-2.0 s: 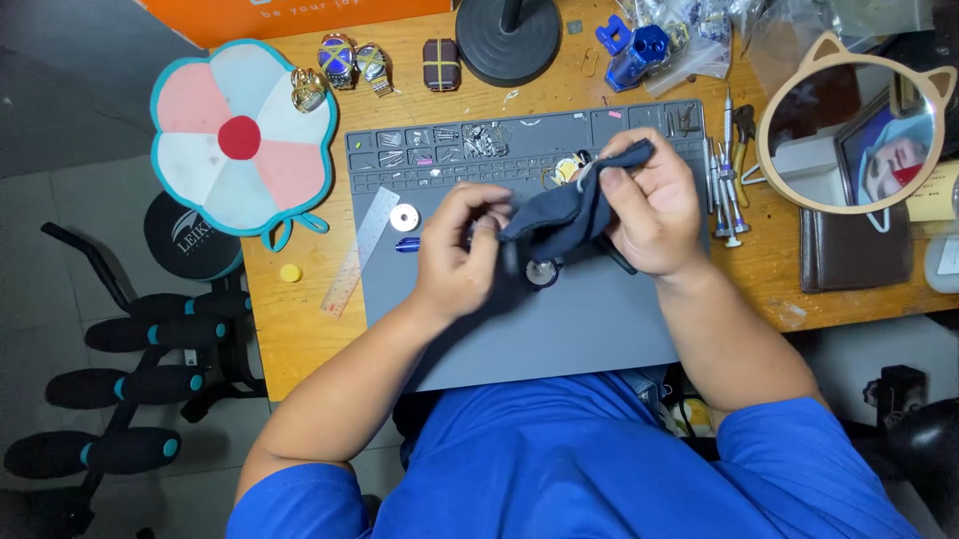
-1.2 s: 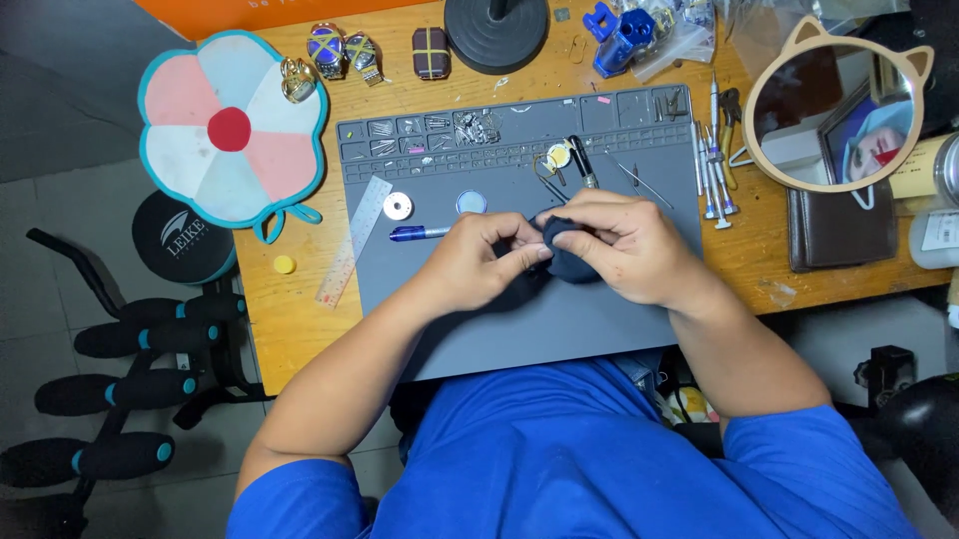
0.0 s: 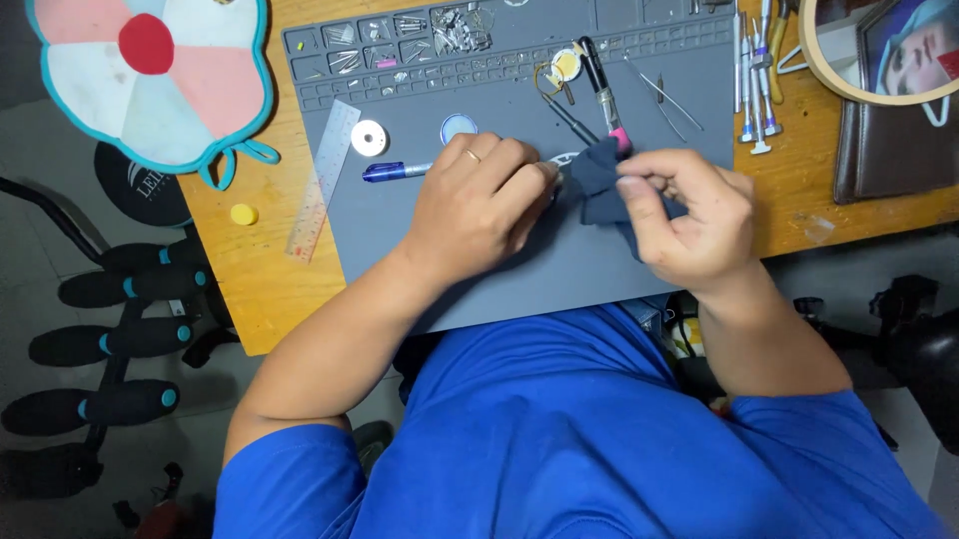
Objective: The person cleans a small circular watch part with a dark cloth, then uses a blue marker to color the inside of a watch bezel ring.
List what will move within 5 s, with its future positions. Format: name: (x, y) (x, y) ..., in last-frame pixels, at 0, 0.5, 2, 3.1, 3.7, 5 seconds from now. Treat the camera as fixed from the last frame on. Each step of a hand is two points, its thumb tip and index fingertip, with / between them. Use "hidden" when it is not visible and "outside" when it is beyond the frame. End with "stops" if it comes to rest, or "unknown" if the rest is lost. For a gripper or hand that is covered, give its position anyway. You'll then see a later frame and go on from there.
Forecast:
dark navy cleaning cloth: (611, 189) (655, 181) (853, 126) stops
dark blue watch case: hidden hidden (535, 191) (549, 165) (560, 153) (556, 164)
white plastic spacer ring: (563, 159) (554, 156) (600, 162) (568, 177) (563, 159) (557, 167)
left hand: (551, 174)/(544, 181) (539, 174)/(525, 178) (524, 223)/(533, 164) (563, 204)/(549, 139) (538, 199)/(551, 125) (548, 175)/(557, 138)
right hand: (629, 172)/(623, 165) (702, 156)/(666, 160) (590, 175)/(613, 145) (552, 195)/(591, 157) (545, 178)/(589, 143) (566, 177)/(581, 155)

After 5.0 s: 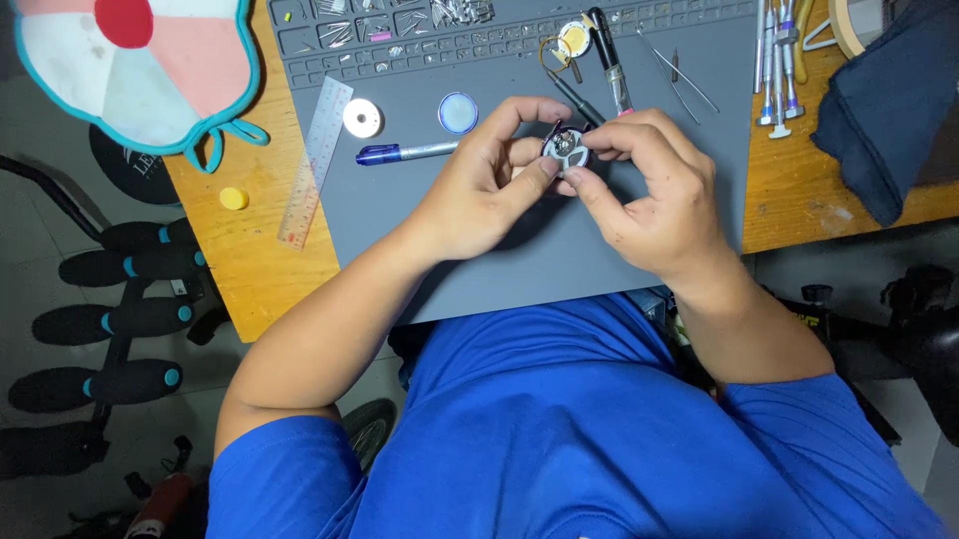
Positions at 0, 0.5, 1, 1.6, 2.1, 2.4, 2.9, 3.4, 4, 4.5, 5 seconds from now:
dark navy cleaning cloth: (890, 114) (890, 114) (890, 114) (890, 114) (890, 114) (890, 114) (890, 114) (898, 65) (958, 50) (546, 81) (570, 86)
round blue-rimmed watch back: (457, 112) (457, 112) (457, 112) (457, 112) (457, 112) (457, 112) (469, 112) (515, 114) (525, 110) (536, 159) (596, 79)
left hand: (555, 162)/(566, 122) (552, 160)/(566, 128) (541, 171)/(566, 140) (548, 172)/(560, 135) (538, 181)/(545, 128) (463, 116)/(445, 88) (466, 129)/(449, 102) (511, 122)/(524, 110) (506, 117)/(514, 113) (531, 159)/(540, 154) (527, 125)/(504, 98)
right hand: (575, 164)/(591, 141) (585, 154)/(595, 132) (574, 152)/(577, 140) (570, 156)/(570, 130) (570, 164)/(564, 132) (569, 168)/(560, 131) (676, 136)/(681, 85) (886, 99)/(889, 97) (943, 92)/(951, 74) (598, 144)/(585, 128) (600, 65)/(606, 81)

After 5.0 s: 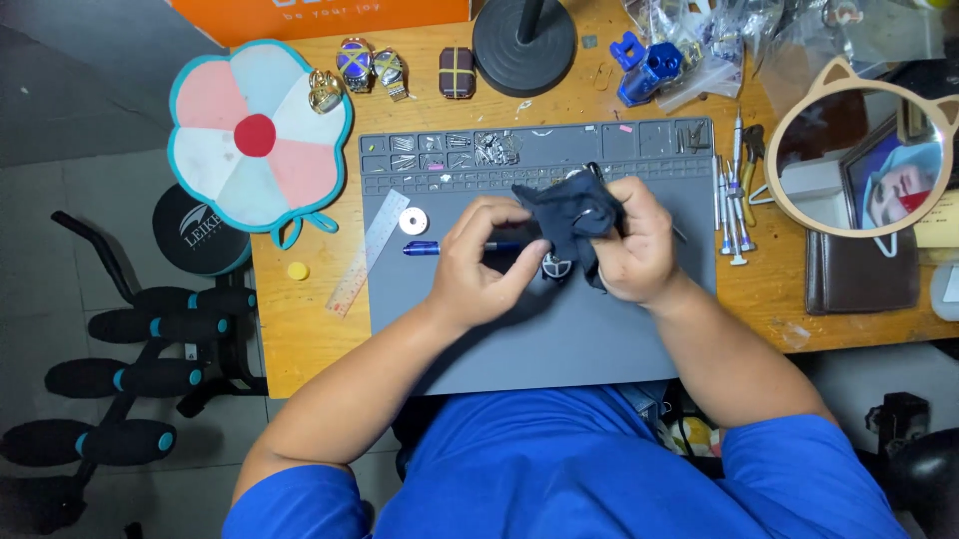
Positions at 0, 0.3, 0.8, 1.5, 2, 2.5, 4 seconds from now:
dark navy cleaning cloth: (572, 217) (583, 225) (552, 244) (570, 241) (561, 238) stops
left hand: (541, 239)/(526, 220) (542, 237)/(538, 207) (509, 216)/(522, 206) (552, 251)/(552, 230) (546, 239)/(538, 242) (543, 239)/(535, 242) (541, 240)/(534, 223)
right hand: (593, 205)/(597, 215) (594, 202)/(589, 225) (562, 249)/(549, 221) (565, 231)/(566, 208) (564, 228)/(554, 223) (566, 223)/(555, 231) (568, 217)/(564, 202)

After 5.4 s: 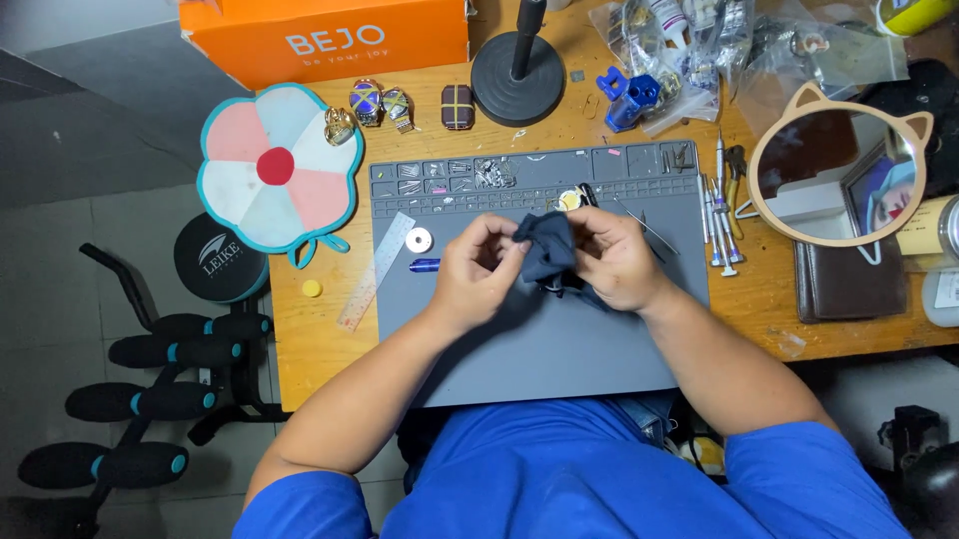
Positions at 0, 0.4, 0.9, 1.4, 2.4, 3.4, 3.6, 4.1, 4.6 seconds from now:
dark navy cleaning cloth: (551, 252) (550, 248) (560, 247) (565, 253) (548, 237) (527, 280) (537, 287) (546, 272) (533, 242)
round blue-rimmed watch back: hidden hidden (560, 241) (555, 240) (520, 232) (524, 249) (530, 253) (512, 241) (491, 221)
left hand: (523, 246)/(515, 235) (519, 238)/(526, 223) (512, 235)/(526, 225) (523, 263)/(536, 266) (517, 238)/(519, 248) (521, 260)/(519, 258) (535, 271)/(530, 264) (525, 259)/(516, 241) (513, 244)/(491, 227)
right hand: (553, 248)/(545, 235) (564, 231)/(551, 231) (572, 222)/(564, 223) (573, 223)/(570, 207) (638, 211)/(589, 196) (551, 282)/(550, 260) (553, 271)/(550, 251) (590, 259)/(567, 248) (590, 240)/(546, 231)

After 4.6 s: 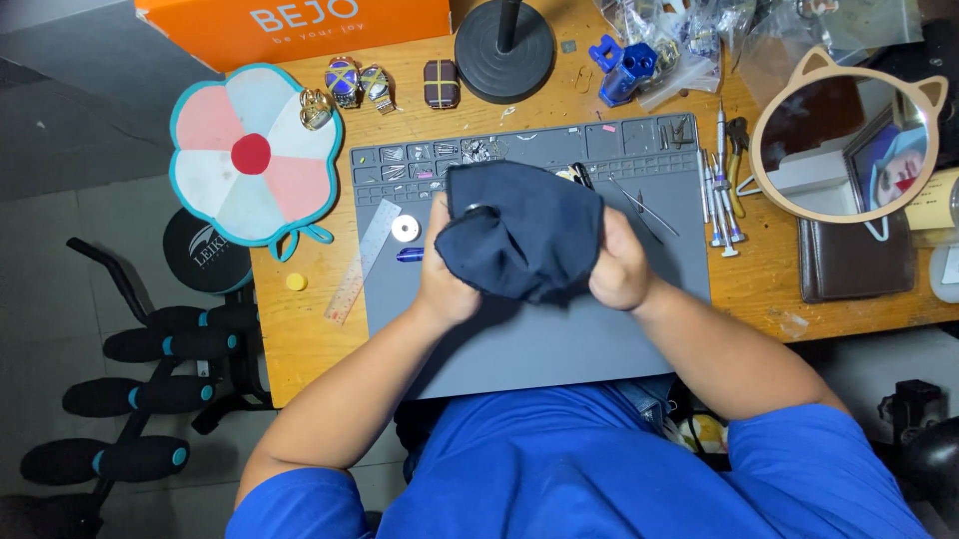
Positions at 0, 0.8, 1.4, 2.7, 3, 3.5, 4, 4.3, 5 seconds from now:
dark navy cleaning cloth: (521, 232) (513, 236) (567, 253) (569, 274) (593, 269) (611, 255) (620, 264) (617, 278) (623, 288)
round blue-rimmed watch back: (477, 211) (471, 204) (524, 237) (533, 247) (547, 256) stops
left hand: (500, 235)/(476, 217) (459, 209)/(463, 211) (513, 242)/(499, 238) (512, 238)/(513, 217) (516, 243)/(519, 223) (511, 234)/(523, 226) (517, 235)/(531, 212) (549, 268)/(548, 211) (548, 272)/(549, 225)
right hand: (583, 228)/(536, 219) (560, 285)/(563, 262) (551, 246)/(550, 230) (538, 232)/(536, 218) (547, 249)/(546, 239) (553, 252)/(549, 230) (564, 266)/(560, 247) (554, 273)/(553, 253) (565, 295)/(568, 276)

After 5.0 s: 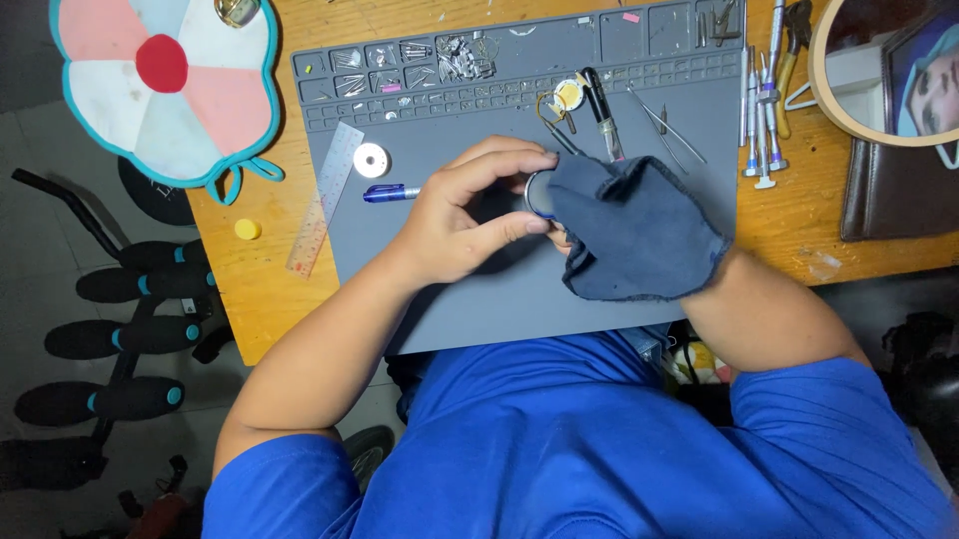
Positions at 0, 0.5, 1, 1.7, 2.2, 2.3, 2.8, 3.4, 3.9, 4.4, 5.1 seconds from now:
dark navy cleaning cloth: (635, 228) (625, 218) (676, 164) (819, 89) stops
round blue-rimmed watch back: (542, 196) (537, 191) (445, 164) (300, 148) (324, 157) (335, 157) (432, 179) (437, 158) (439, 161) (491, 174) (449, 101)
blue and silver marker: (397, 192) (397, 192) (397, 192) (397, 192) (486, 173) (496, 162) (514, 133) (593, 236) hidden (512, 208) (578, 68)
left hand: (548, 223)/(551, 160) (547, 227)/(545, 159) (422, 187)/(480, 167) (252, 133)/(347, 174) (285, 164)/(372, 166) (294, 166)/(382, 168) (412, 213)/(462, 172) (421, 186)/(474, 155) (421, 186)/(476, 159) (481, 187)/(523, 164) (432, 107)/(466, 66)
right hand: (568, 244)/(571, 219) (557, 229)/(562, 206) (680, 99)/(665, 50) (508, 175)/(492, 155) (490, 176)/(467, 153) (498, 164)/(489, 116) (498, 137)/(491, 141) unknown

